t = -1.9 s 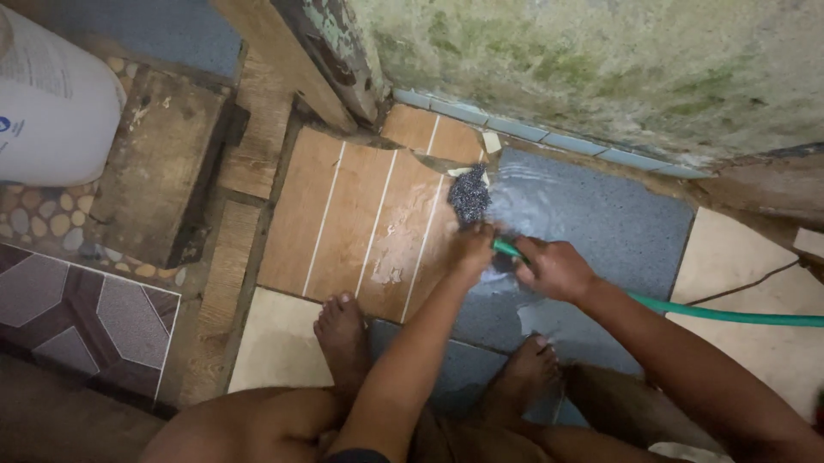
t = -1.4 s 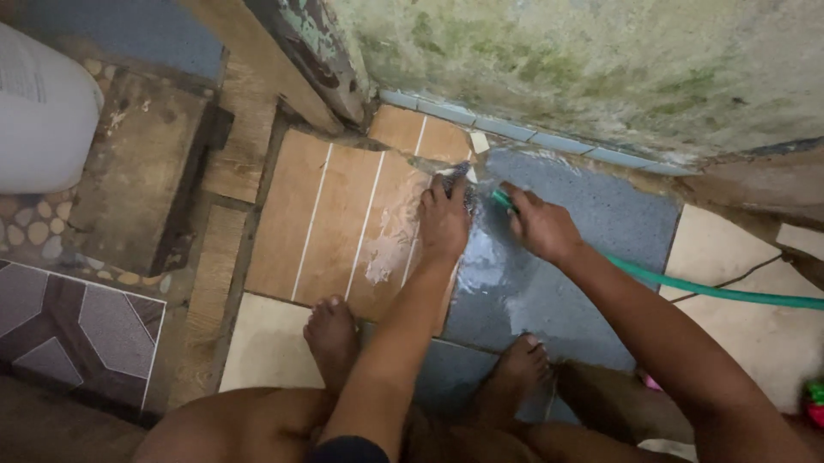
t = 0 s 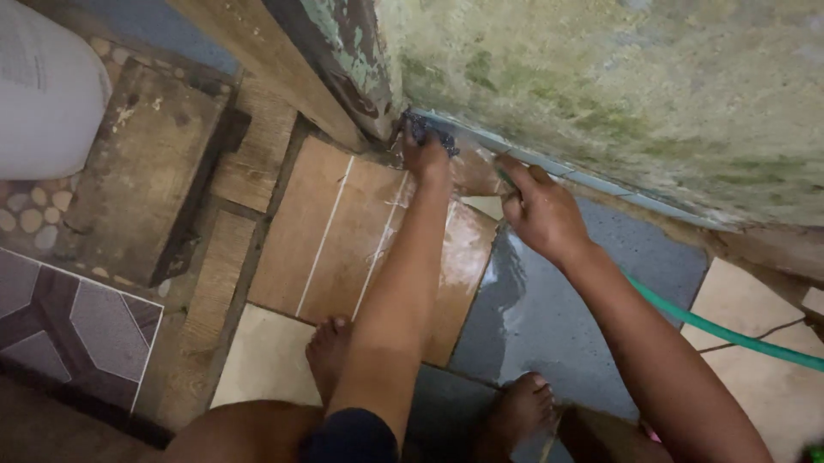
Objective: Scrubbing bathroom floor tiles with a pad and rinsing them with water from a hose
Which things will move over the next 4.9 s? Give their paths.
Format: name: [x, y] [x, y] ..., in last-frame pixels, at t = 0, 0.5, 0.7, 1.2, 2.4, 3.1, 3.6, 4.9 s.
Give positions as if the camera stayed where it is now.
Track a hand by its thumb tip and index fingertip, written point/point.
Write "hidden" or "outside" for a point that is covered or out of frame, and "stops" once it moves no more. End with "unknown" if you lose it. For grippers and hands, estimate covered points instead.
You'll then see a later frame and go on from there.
steel wool scrubbing pad: [430, 132] [440, 128] [436, 127] [433, 131] [439, 130] [430, 129] [470, 147] [438, 136]
green water hose: [676, 313] [684, 323] [682, 322] [703, 345] [693, 338] [690, 333] [682, 309] [684, 302]
left hand: [430, 131]/[411, 121] [440, 128]/[415, 116] [445, 126]/[414, 120] [420, 129]/[413, 118] [440, 137]/[434, 130] [434, 128]/[417, 123] [465, 143]/[444, 140] [440, 127]/[421, 123]
right hand: [513, 198]/[496, 160] [526, 211]/[508, 172] [524, 214]/[506, 175] [536, 228]/[519, 191] [538, 233]/[521, 196] [533, 238]/[519, 203] [538, 219]/[526, 186] [534, 202]/[526, 171]

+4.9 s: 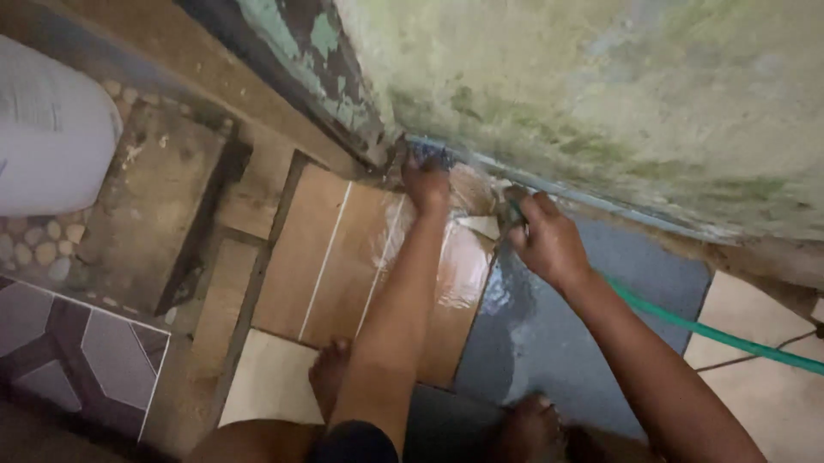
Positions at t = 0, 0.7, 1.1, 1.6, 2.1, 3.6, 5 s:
steel wool scrubbing pad: [429, 156] [415, 148] [433, 157] [424, 152] [421, 147] [485, 171] [516, 179]
green water hose: [669, 318] [667, 321] [664, 323] [669, 326] [666, 325] [678, 333] [716, 353]
left hand: [429, 148]/[410, 144] [425, 153]/[413, 148] [430, 152]/[421, 143] [424, 148]/[413, 147] [414, 142]/[408, 137] [478, 169]/[460, 165] [517, 168]/[503, 170]
right hand: [518, 220]/[508, 191] [505, 221]/[492, 188] [504, 227]/[489, 194] [507, 231]/[489, 198] [510, 233]/[497, 202] [529, 247]/[515, 215] [565, 245]/[558, 211]

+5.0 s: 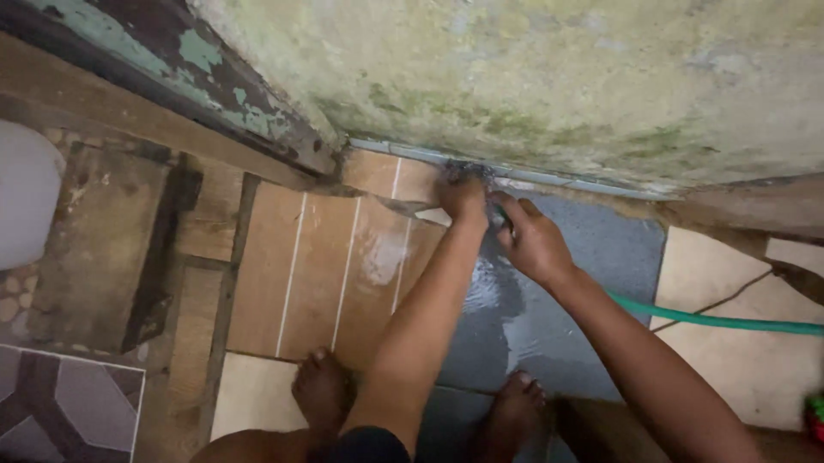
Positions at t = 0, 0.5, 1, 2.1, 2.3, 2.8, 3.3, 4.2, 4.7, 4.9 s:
steel wool scrubbing pad: [466, 172] [456, 166] [464, 161] [422, 167] [415, 163] [409, 159] [403, 158] [472, 171] [452, 209] [446, 209]
green water hose: [657, 311] [673, 320] [683, 329] [666, 318] [666, 319] [675, 324] [686, 326] [696, 323] [687, 318] [683, 316]
left hand: [464, 162]/[453, 165] [444, 160]/[443, 166] [465, 168]/[461, 158] [420, 157]/[417, 162] [423, 158]/[423, 165] [432, 171]/[423, 162] [413, 176]/[411, 172] [484, 173]/[465, 163] [456, 197]/[431, 179] [451, 216]/[435, 194]
right hand: [508, 229]/[495, 197] [512, 233]/[498, 199] [511, 241]/[494, 209] [507, 235]/[494, 205] [508, 236]/[494, 204] [518, 237]/[505, 201] [524, 235]/[508, 199] [538, 246]/[537, 209] [507, 268]/[501, 248] [500, 266]/[498, 251]

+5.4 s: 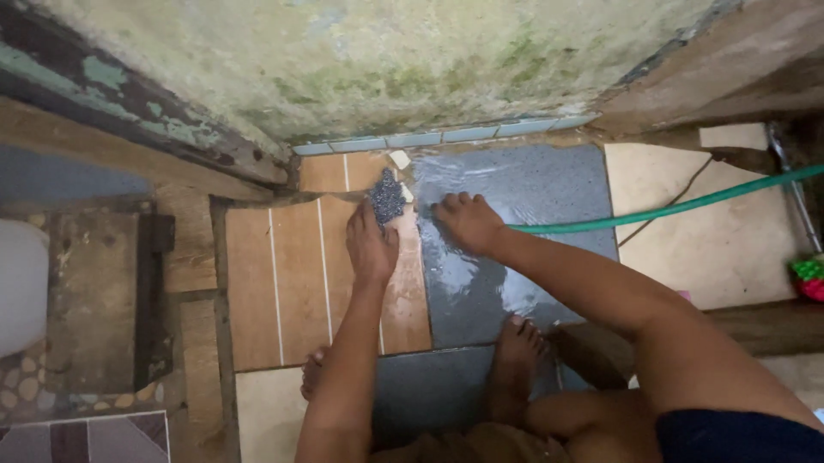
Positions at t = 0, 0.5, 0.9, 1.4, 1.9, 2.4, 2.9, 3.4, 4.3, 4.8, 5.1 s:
steel wool scrubbing pad: [386, 197] [390, 201] [391, 202] [391, 196] [389, 206] [395, 209] [391, 204] [391, 204] [382, 196] [412, 201] [421, 195]
green water hose: [627, 219] [631, 219] [619, 228] [709, 256] [768, 284] [762, 291] [687, 245] [661, 237] stops
left hand: [391, 228]/[366, 197] [398, 230]/[371, 195] [398, 229]/[371, 196] [402, 213]/[370, 187] [357, 201]/[350, 200] [393, 209]/[391, 217] [461, 198]/[464, 194] [455, 212]/[453, 210] [371, 196]/[364, 196] [389, 203]/[395, 197] [399, 217]/[416, 183]
right hand: [450, 230]/[439, 210] [459, 234]/[435, 208] [443, 183]/[418, 150] [527, 165]/[518, 138] [594, 165]/[593, 134] [583, 175]/[586, 140] [500, 237]/[474, 204] [490, 219]/[492, 206] [391, 233]/[370, 218] [410, 235]/[405, 220] [407, 221]/[405, 199]

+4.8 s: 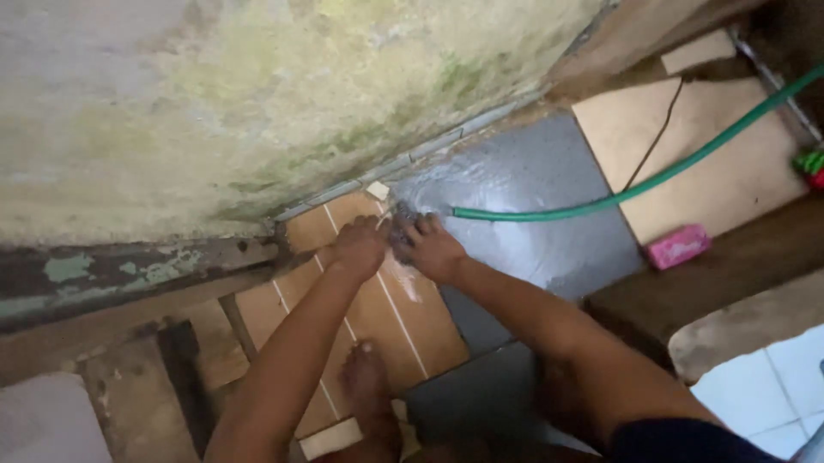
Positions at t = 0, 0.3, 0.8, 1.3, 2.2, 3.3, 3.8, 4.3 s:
steel wool scrubbing pad: [403, 229] [410, 222] [432, 221] [434, 224] [446, 244] [460, 238] stops
green water hose: [650, 184] [650, 184] [644, 187] [668, 228] [698, 200] stops
red and green toilet brush: [811, 166] [811, 166] [811, 166] [811, 166] [811, 166] outside [803, 152] [788, 150]
left hand: [382, 242]/[386, 232] [396, 250]/[401, 213] [413, 240]/[436, 215] [421, 248]/[439, 213] [449, 256]/[440, 211] [430, 247]/[425, 213] [434, 240]/[428, 205] [434, 238]/[429, 202]
right hand: [412, 264]/[402, 251] [405, 254]/[396, 234] [479, 240]/[481, 231] [519, 267]/[526, 247] [532, 210]/[535, 200] [795, 130]/[792, 135] outside [803, 153]/outside

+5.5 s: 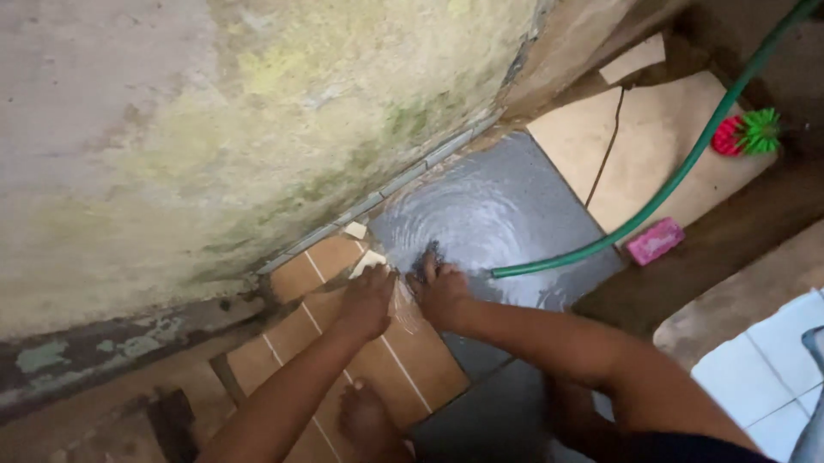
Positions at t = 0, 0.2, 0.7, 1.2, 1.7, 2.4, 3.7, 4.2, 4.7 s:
steel wool scrubbing pad: [427, 262] [426, 260] [493, 216] [506, 201] [502, 202] [505, 208] [421, 279] [428, 234] [489, 140]
left hand: [390, 317]/[394, 271] [381, 316]/[391, 267] [380, 334]/[394, 265] [424, 301]/[409, 258] [471, 273]/[468, 236] [465, 329]/[461, 284] [371, 351]/[390, 291] stops
right hand: [422, 310]/[408, 275] [416, 293]/[415, 270] [477, 240]/[486, 221] [490, 225]/[498, 210] [486, 230]/[494, 212] [486, 231]/[492, 213] [422, 304]/[415, 285] [427, 258]/[429, 242] [478, 142]/[494, 130]

